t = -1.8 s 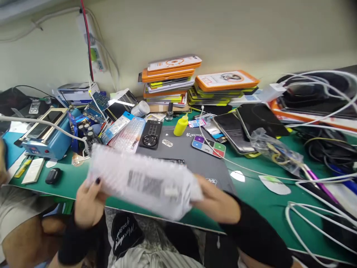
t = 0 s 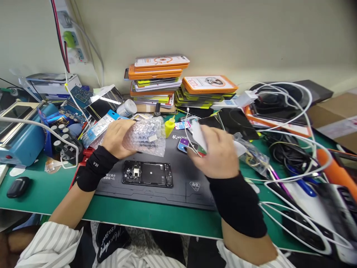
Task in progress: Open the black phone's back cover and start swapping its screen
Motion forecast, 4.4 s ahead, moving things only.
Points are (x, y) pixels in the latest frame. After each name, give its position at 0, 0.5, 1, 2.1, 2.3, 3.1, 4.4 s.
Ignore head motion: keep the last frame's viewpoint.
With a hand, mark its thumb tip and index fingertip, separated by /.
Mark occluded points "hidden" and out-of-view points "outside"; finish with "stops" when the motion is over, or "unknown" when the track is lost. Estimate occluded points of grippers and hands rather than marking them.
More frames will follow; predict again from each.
white translucent packaging sleeve: (199, 136) (212, 157) stops
bubble wrap pouch: (144, 137) (157, 151) (128, 126) (122, 134) stops
copper-backed replacement screen: (144, 137) (158, 152) (182, 138) (151, 153) (151, 153) (132, 146) (136, 145)
black protective film with white label: hidden hidden (199, 141) (167, 155) (167, 155) (142, 161) (144, 165)
left hand: (137, 147)/(134, 123) (147, 157)/(151, 136) (124, 138)/(115, 113) (139, 150)/(137, 148) (140, 150)/(137, 148) (120, 142)/(151, 143) unknown
right hand: (186, 148)/(196, 128) (165, 156)/(162, 151) (205, 144)/(204, 144) (174, 158)/(185, 165) (175, 157)/(187, 163) (148, 172)/(148, 184) (150, 175)/(150, 185)

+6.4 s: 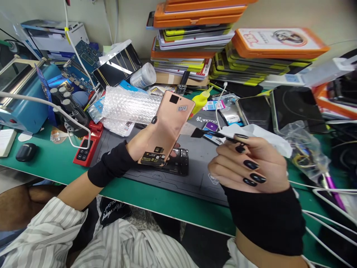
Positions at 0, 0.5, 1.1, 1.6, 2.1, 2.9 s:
copper-backed replacement screen: (167, 130) (167, 135) (167, 141) (173, 156) (167, 155) (172, 138)
black protective film with white label: (215, 136) (198, 139) (237, 136) (310, 119) (282, 141) (248, 168)
right hand: (236, 138)/(245, 159) (227, 144)/(254, 120) (249, 139)/(263, 134) (336, 118)/outside unknown

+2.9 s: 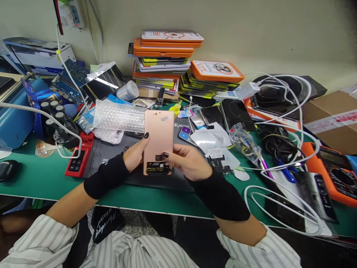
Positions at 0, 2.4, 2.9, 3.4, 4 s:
copper-backed replacement screen: (158, 143) hidden (176, 151) stops
black phone with exposed internals: hidden (128, 173) (138, 166) (146, 154) (147, 148)
left hand: (148, 132)/(164, 138) (136, 180)/(142, 154) (133, 186)/(143, 161) (134, 154)/(128, 128) (140, 165)/(134, 131)

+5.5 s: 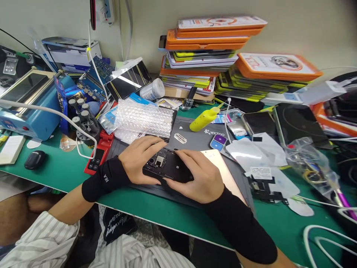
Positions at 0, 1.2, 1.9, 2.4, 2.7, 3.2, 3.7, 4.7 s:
copper-backed replacement screen: (223, 173) (218, 182) (224, 182) (222, 181) (221, 180) (219, 180) (214, 168) (231, 185)
black phone with exposed internals: (169, 166) (177, 170) (171, 168) (170, 174) (169, 177) (169, 169) stops
left hand: (161, 185)/(166, 143) (175, 178)/(168, 158) (189, 174)/(186, 167) unknown
right hand: (168, 173)/(176, 153) (199, 177)/(197, 164) (208, 172)/(205, 165) unknown

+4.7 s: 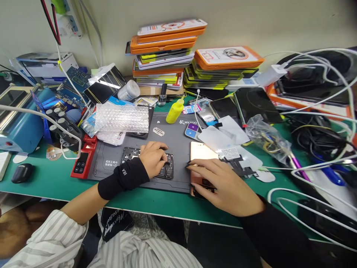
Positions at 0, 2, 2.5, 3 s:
copper-backed replacement screen: (204, 168) hidden (193, 161) (193, 161)
black phone with exposed internals: (148, 163) (144, 173) stops
dark smartphone with call screen: hidden outside (3, 186) (166, 168)
left hand: (163, 161)/(163, 163) outside (1, 199)/outside (186, 187)/(146, 161)

